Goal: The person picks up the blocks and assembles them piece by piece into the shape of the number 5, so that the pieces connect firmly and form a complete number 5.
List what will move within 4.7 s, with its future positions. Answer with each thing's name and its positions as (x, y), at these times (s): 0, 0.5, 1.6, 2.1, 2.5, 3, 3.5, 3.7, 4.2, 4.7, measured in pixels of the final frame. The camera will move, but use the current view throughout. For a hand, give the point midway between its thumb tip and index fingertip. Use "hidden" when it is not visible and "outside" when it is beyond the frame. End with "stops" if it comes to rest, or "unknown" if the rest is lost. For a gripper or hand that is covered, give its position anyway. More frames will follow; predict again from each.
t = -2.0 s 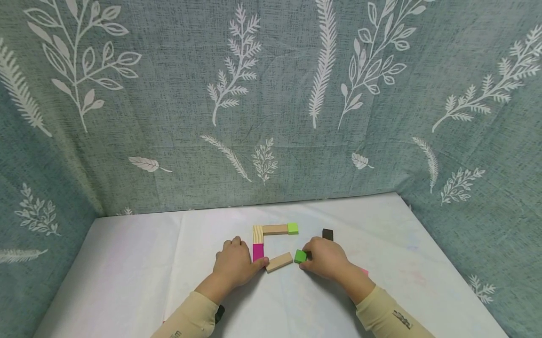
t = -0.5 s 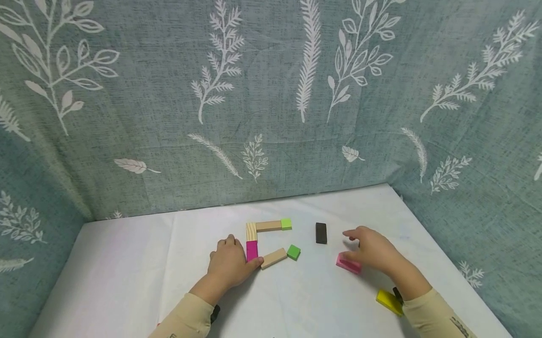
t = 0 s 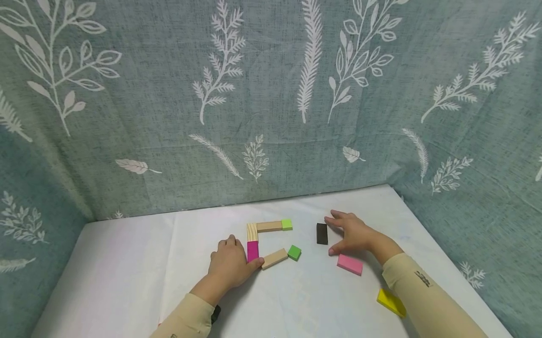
dark brown rectangular block: (322, 234) (322, 233) (312, 264) (309, 270) stops
right hand: (319, 234) (317, 233) (308, 262) (305, 269) (303, 268) (310, 260) (348, 262) (352, 270) (350, 274) (339, 266)

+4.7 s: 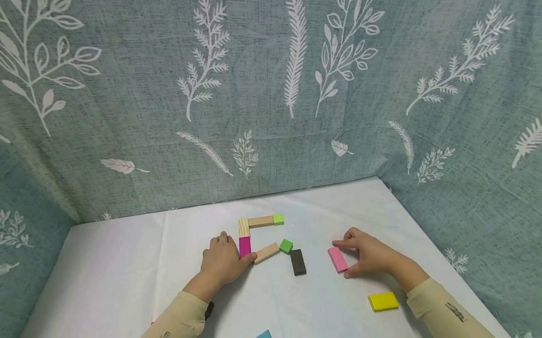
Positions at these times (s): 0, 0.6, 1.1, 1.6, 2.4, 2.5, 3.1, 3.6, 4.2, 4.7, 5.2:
light pink rectangular block: (338, 259) (332, 257) (320, 273) (309, 286) stops
right hand: (330, 258) (324, 261) (314, 276) (303, 289) (302, 293) (302, 293) (303, 293) (302, 294) (301, 294) (309, 290) (303, 271)

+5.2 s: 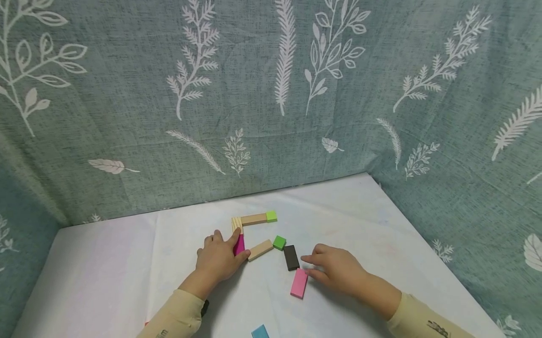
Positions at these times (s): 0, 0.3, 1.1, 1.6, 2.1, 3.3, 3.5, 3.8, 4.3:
yellow rectangular block: (372, 293) (372, 293) (372, 293) (372, 293) (369, 298) (375, 302) (374, 302) (365, 305) (326, 312)
left hand: (238, 240) (238, 238) (329, 292) (346, 305) (347, 306) (354, 305) (351, 301) (339, 308) (304, 315)
right hand: (297, 266) (293, 260) (348, 244) (313, 254) (271, 251) (276, 252) stops

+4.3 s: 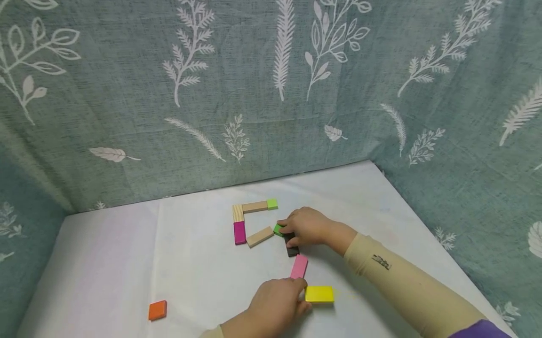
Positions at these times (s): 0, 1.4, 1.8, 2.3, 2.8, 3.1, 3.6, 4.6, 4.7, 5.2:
yellow rectangular block: (320, 295) (286, 289) stops
blue square block: (257, 316) (257, 316) (257, 316) (257, 316) (257, 316) (257, 316) (257, 316) (255, 309) (255, 310) (261, 295)
left hand: (301, 298) (270, 292) (272, 295) (275, 293) (276, 292) (271, 287) (252, 304) (255, 310) (254, 311) (258, 299)

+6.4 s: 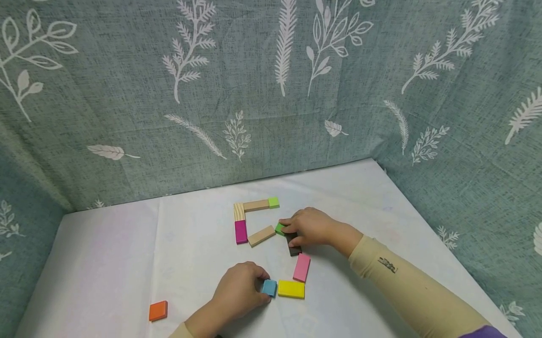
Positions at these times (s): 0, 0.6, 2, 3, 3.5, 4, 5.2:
orange square block: (158, 311) (158, 311) (158, 311) (190, 280) (255, 270) stops
left hand: (263, 290) (262, 291) (159, 308) (188, 284) (246, 272) (250, 273) unknown

